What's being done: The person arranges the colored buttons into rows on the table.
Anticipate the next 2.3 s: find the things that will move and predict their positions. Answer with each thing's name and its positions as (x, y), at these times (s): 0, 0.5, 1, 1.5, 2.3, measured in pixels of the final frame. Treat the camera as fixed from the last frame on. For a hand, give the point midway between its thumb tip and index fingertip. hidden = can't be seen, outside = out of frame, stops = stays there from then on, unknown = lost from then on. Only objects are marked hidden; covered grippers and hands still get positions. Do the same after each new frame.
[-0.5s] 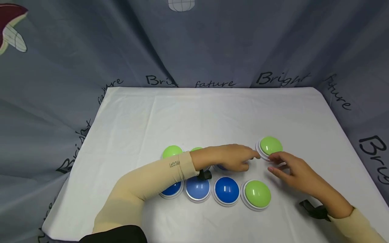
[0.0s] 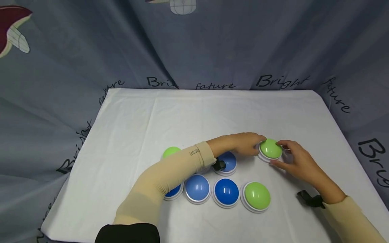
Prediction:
green button with white base: (270, 150) (270, 150) (264, 158) (256, 163) (252, 166)
left hand: (267, 146) (271, 147) (264, 153) (256, 157) (251, 157)
right hand: (279, 154) (277, 154) (271, 161) (264, 167) (261, 169)

